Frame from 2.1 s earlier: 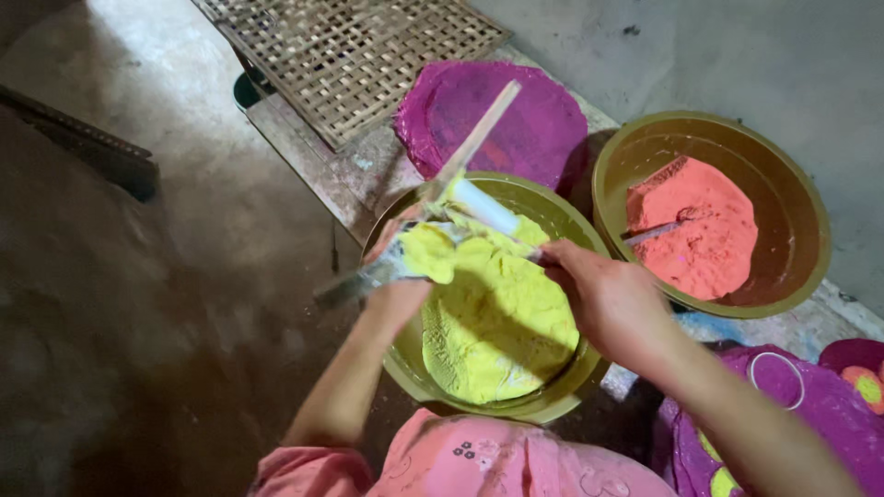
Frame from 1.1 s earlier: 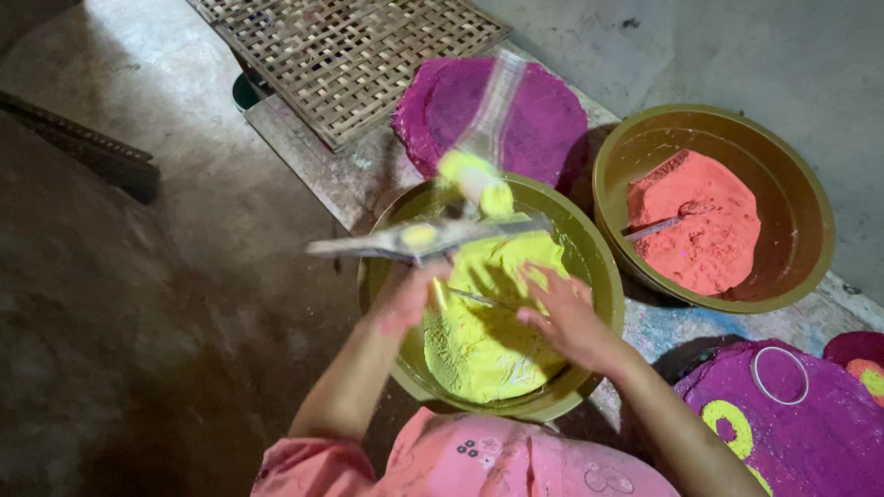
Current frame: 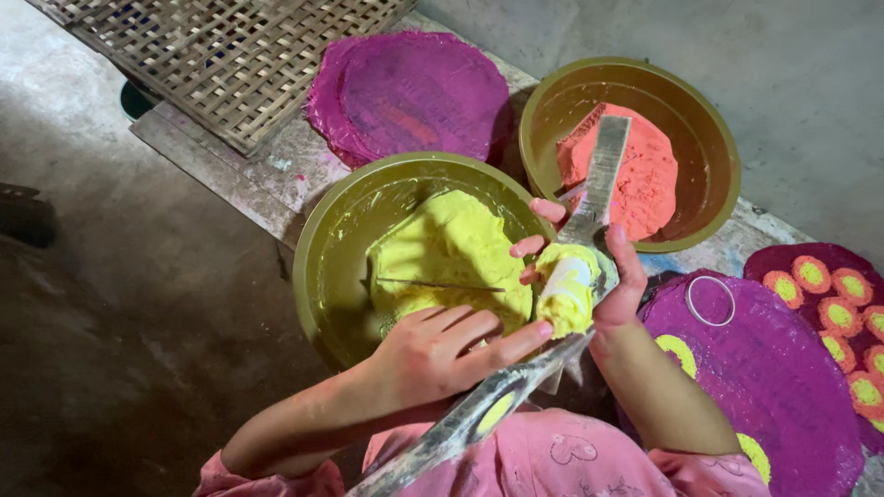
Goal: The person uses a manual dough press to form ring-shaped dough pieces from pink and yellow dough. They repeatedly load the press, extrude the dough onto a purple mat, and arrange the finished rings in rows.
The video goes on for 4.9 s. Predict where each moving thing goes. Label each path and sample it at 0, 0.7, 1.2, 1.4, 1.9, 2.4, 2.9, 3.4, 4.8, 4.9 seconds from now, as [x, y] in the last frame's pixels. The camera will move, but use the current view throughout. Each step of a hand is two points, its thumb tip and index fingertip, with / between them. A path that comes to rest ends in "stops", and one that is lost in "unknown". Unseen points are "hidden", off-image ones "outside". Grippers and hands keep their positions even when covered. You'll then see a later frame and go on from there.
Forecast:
wooden-handled dough press with brass barrel: [552, 318] [474, 346] [489, 313] [513, 303] [664, 346] [785, 423] [833, 463] outside [832, 477] [758, 441]
thin white guide ring: [711, 301] [711, 301] [711, 301] [711, 301] [711, 301] [711, 301] [711, 301] [711, 301] [695, 384] [693, 383]
round purple working mat: [746, 387] [746, 387] [746, 387] [746, 387] [746, 387] [746, 387] [746, 387] [837, 423] [733, 367] [733, 367]
left hand: [503, 373]/[544, 331] [477, 362]/[477, 329] [466, 357]/[458, 270] [421, 299]/[401, 234] [462, 193]/[463, 187] [577, 233]/[566, 199] [659, 236]/[631, 200] [681, 295]/[689, 289] [731, 398]/[722, 327] [756, 337]/[769, 319]
right hand: [622, 228]/[565, 198] [519, 372]/[513, 352] [567, 360]/[518, 319] [562, 382]/[547, 343] [658, 431]/[653, 386] outside/[734, 437] outside/[778, 464] outside/[825, 480] outside/[778, 481] outside/[741, 475]

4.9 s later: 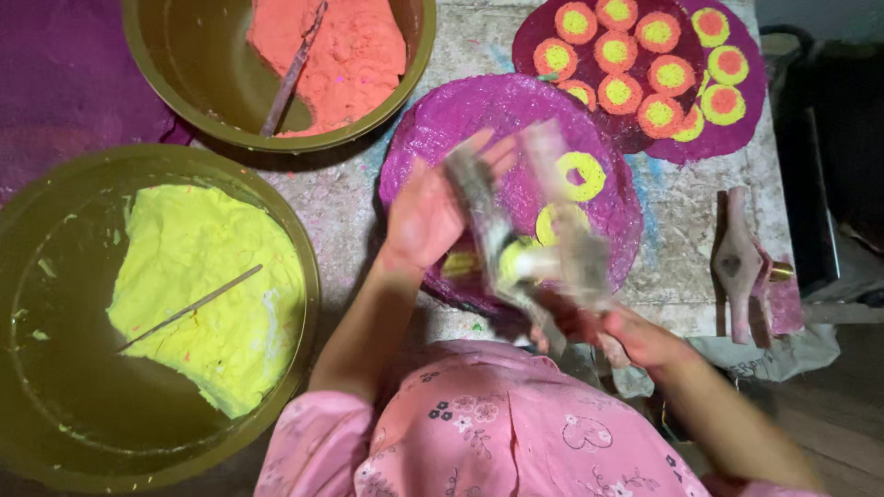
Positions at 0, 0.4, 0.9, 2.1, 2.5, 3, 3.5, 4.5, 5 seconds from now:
wooden-handled dough press with brass barrel: [536, 262] [539, 237] [504, 208] [527, 227] [655, 218] [676, 221] [637, 210] [452, 219] [447, 200]
thin white guide ring: [471, 240] [463, 242] [463, 242] [463, 242] [473, 239] [443, 179] [444, 232] [436, 245] [436, 245]
left hand: [445, 190]/[483, 140] [421, 181]/[454, 131] [376, 150]/[390, 126] [416, 164]/[447, 146] [476, 277]/[467, 189] [413, 208]/[365, 153] [436, 280]/[443, 256] [329, 171]/[354, 173] [331, 143]/[354, 153]
right hand: [608, 319]/[544, 295] [638, 253]/[590, 263] [562, 212]/[551, 247] [597, 239]/[596, 277] [742, 272]/[647, 253] [753, 281]/[641, 264] [709, 262]/[612, 248] [503, 225]/[527, 265] [491, 216]/[504, 225]

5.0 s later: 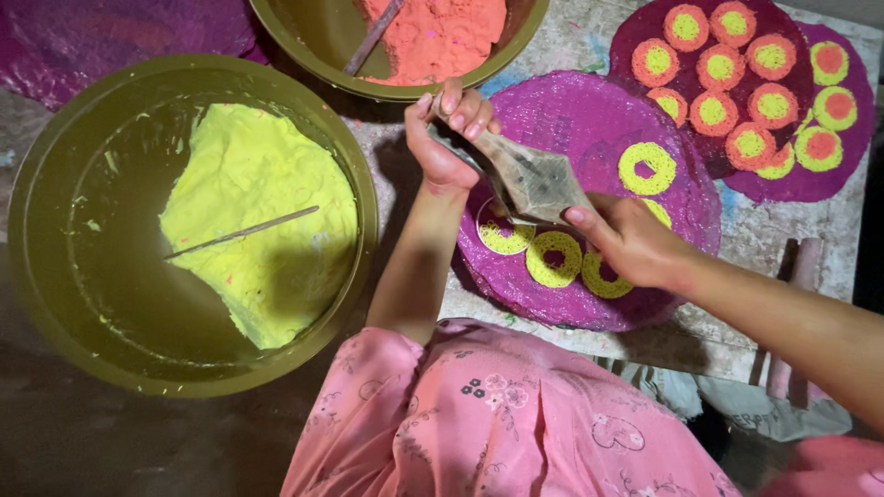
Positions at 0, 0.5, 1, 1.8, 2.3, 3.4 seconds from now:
wooden-handled dough press with brass barrel: [528, 182] [617, 214] [793, 262] [708, 257] [620, 188] [713, 219]
thin white guide ring: [506, 226] [506, 226] [525, 206] [596, 211] stops
left hand: [425, 96]/[444, 113] [493, 177]/[507, 136] [514, 244]/[519, 153] [619, 175]/[638, 128] [526, 70]/[553, 106] [609, 176]/[614, 138]
right hand: [572, 210]/[574, 222] [679, 238]/[647, 280] [862, 333]/[726, 306] [777, 301]/[686, 303] [669, 213]/[659, 254] [770, 263]/[720, 272]

